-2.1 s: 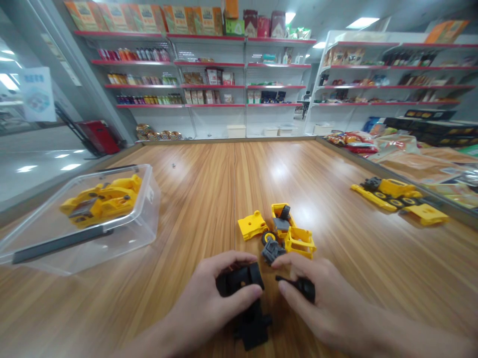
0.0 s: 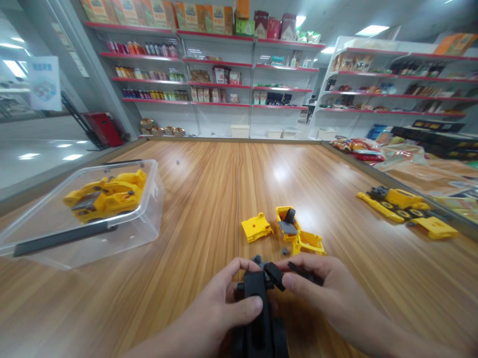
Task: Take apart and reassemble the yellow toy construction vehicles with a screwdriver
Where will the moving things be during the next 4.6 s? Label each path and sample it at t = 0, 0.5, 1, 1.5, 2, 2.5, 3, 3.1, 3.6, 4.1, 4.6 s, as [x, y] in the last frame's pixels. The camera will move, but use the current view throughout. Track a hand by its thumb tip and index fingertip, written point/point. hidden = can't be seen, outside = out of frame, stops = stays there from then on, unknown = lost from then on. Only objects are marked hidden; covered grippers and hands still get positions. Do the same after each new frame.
black toy truck chassis: [255, 316] [259, 320] [253, 326] [252, 328] [253, 328] [255, 331] [256, 333] [255, 334] [257, 337] [256, 338] [257, 330]
small black screwdriver: [306, 273] [308, 289] [304, 302] [302, 302] [300, 302] [302, 309] [303, 311] [303, 313] [303, 315] stops
small black wheel with yellow hub: [275, 275] [273, 283] [266, 291] [269, 298] [270, 298] [270, 298] [270, 300] [271, 301] [272, 304] [272, 304] [276, 308]
left hand: [265, 300]/[260, 277] [275, 307]/[279, 283] [271, 299]/[276, 289] [270, 294]/[276, 293] [271, 293]/[275, 293] [273, 309]/[274, 295] [278, 312]/[275, 296] [278, 314]/[275, 297] [281, 321]/[277, 301] [280, 321]/[277, 299] outside/[273, 277]
right hand: [282, 277]/[273, 271] [282, 295]/[278, 296] [278, 315]/[275, 307] [291, 302]/[294, 320] [288, 301]/[282, 306] [289, 304]/[289, 321] [290, 306]/[294, 329] [291, 308]/[290, 323] [293, 315]/[289, 325] [295, 314]/[286, 322] [295, 308]/[297, 334]

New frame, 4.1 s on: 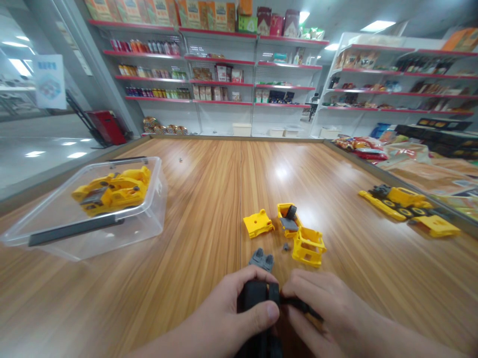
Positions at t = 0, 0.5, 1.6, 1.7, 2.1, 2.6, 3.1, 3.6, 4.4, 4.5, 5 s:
black toy truck chassis: [258, 326] [259, 318] [264, 321] [264, 321] [261, 311] [258, 300] [272, 315] [271, 317] [262, 307] [262, 308] [262, 323]
small black screwdriver: [302, 306] [306, 307] [306, 213] [306, 214] [304, 214] [317, 216] [303, 267] [299, 263] [296, 251] [297, 253] [300, 271]
small black wheel with yellow hub: [291, 213] [291, 213] [291, 213] [292, 214] [292, 216] [293, 215] [276, 280] [270, 285] [261, 274] [262, 275] [268, 285]
small gray screw: [286, 247] [286, 247] [286, 247] [286, 247] [286, 247] [286, 247] hidden hidden hidden hidden [275, 281]
left hand: [281, 311]/[278, 292] [257, 351]/[274, 270] [280, 303]/[279, 279] [281, 302]/[280, 280] [275, 293]/[280, 282] [272, 284]/[267, 267] [277, 305]/[281, 290] [275, 305]/[275, 294] [268, 294]/[264, 287] [268, 294]/[264, 287] [271, 302]/[266, 291]
right hand: [295, 305]/[286, 312] [295, 299]/[297, 324] [301, 214]/[287, 205] [301, 215]/[287, 208] [299, 218]/[288, 212] [299, 213]/[292, 204] [279, 266]/[266, 263] [279, 260]/[267, 257] [287, 251]/[288, 255] [284, 252]/[284, 257] [277, 281]/[278, 285]

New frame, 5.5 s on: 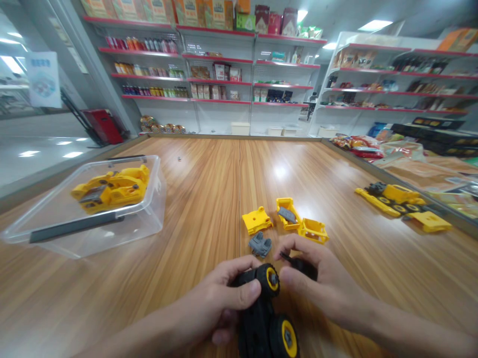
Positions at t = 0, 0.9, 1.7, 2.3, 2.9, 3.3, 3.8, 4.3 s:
black toy truck chassis: [257, 316] [247, 314] [245, 316] [247, 316] stops
small black screwdriver: [300, 266] [293, 273] [293, 277] [292, 284] [292, 284] [293, 288] stops
left hand: [266, 285]/[267, 288] [263, 272]/[263, 283] [265, 285]/[266, 287] [268, 286]/[265, 286] [268, 289]/[264, 287] [270, 292]/[264, 289] stops
right hand: [279, 272]/[280, 266] [290, 275]/[281, 273] [287, 280]/[280, 281] [285, 285]/[276, 285] [283, 286]/[277, 288] [284, 288]/[281, 296] [285, 291]/[278, 289] [288, 292]/[281, 293]

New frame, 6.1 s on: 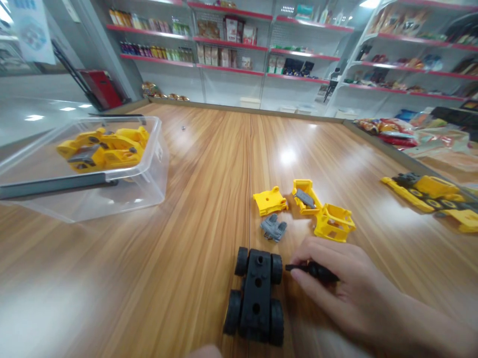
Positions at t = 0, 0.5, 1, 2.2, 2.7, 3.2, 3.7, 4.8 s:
black toy truck chassis: [256, 295] [256, 295] [256, 295] [258, 300] [261, 301] [265, 304] [269, 295] [221, 201]
small black screwdriver: [312, 271] [313, 272] [312, 272] [310, 273] [311, 274] [315, 272] [325, 247] [315, 294]
small black wheel with yellow hub: [276, 268] [276, 268] [276, 268] [281, 270] [285, 272] [287, 274] [287, 269] [238, 199]
yellow toy truck cab: [334, 224] [334, 224] [334, 224] [334, 224] [334, 224] [334, 224] [337, 218] [278, 270]
right hand: [301, 273]/[299, 278] [302, 274]/[299, 278] [300, 273]/[296, 274] [297, 275]/[293, 275] [298, 275]/[295, 277] [296, 272]/[292, 284] [313, 246]/[306, 246] [309, 298]/[303, 295]

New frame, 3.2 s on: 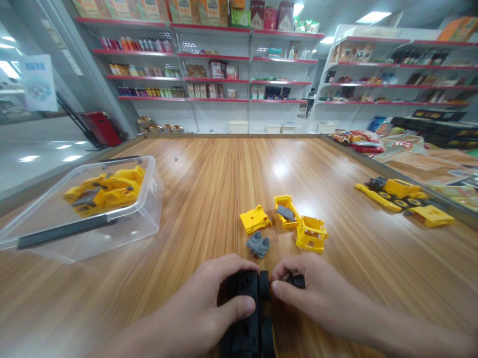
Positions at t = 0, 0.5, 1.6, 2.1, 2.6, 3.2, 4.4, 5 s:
black toy truck chassis: [246, 315] [247, 305] [206, 240] stops
small black screwdriver: [294, 281] [299, 256] [288, 300] [276, 255] [273, 252] [293, 251] [310, 290] [300, 275]
small black wheel with yellow hub: [264, 285] [261, 280] [217, 224] stops
gray toy seat piece: [258, 246] [258, 246] [258, 246] [262, 243] [259, 244] [269, 259] [270, 283] [271, 272]
yellow toy truck cab: [311, 235] [313, 228] [262, 284] [237, 251] [229, 238] [236, 236] [255, 261] [259, 267]
left hand: [253, 303]/[261, 274] [259, 312]/[262, 266] [260, 321]/[277, 277] [228, 234]/[234, 240] [219, 230]/[237, 233] [221, 235]/[238, 231] [252, 263]/[257, 268] [256, 273]/[255, 255]
right hand: [277, 284]/[275, 295] [289, 257]/[284, 258] [283, 305]/[278, 302] [266, 259]/[264, 244] [262, 260]/[265, 243] [284, 250]/[270, 236] [290, 286]/[271, 271] [281, 279]/[274, 269]

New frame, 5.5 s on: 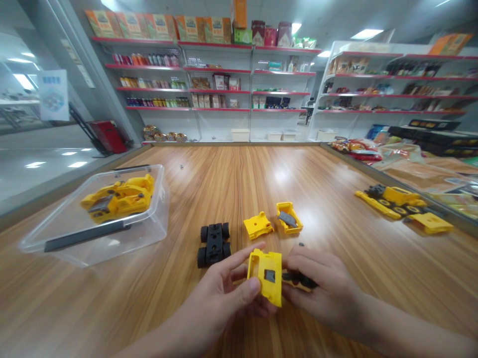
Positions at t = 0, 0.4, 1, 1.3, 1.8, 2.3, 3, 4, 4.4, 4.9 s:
small black screwdriver: [300, 279] [304, 281] [301, 284] [296, 291] [318, 230] [299, 228] [300, 227] [297, 230] stops
gray toy seat piece: [270, 275] [275, 277] [273, 279] [260, 273] [261, 281] [264, 292] stops
yellow toy truck cab: [266, 275] [262, 271] [270, 279] [257, 276] [257, 280] [261, 288] stops
flat gray toy panel: [288, 220] [288, 220] [288, 220] [288, 220] [288, 220] [284, 219] [282, 222] [273, 257] stops
yellow toy dump bed: [289, 219] [289, 219] [289, 219] [289, 219] [289, 219] [289, 219] [289, 219] [286, 223] [285, 230] [285, 231]
left hand: [264, 280]/[268, 248] [256, 272]/[268, 245] [262, 280]/[272, 252] [277, 301]/[274, 266] [259, 289]/[266, 261] [258, 296]/[267, 272] [257, 297]/[267, 273] [257, 298]/[269, 273] stops
right hand: [281, 281]/[282, 280] [281, 285]/[280, 274] [275, 285]/[286, 288] [272, 293]/[277, 294] [306, 228]/[311, 237] [292, 227]/[283, 220] [288, 229]/[285, 218] [293, 230]/[281, 224] [287, 235]/[286, 235] [288, 231]/[286, 235]

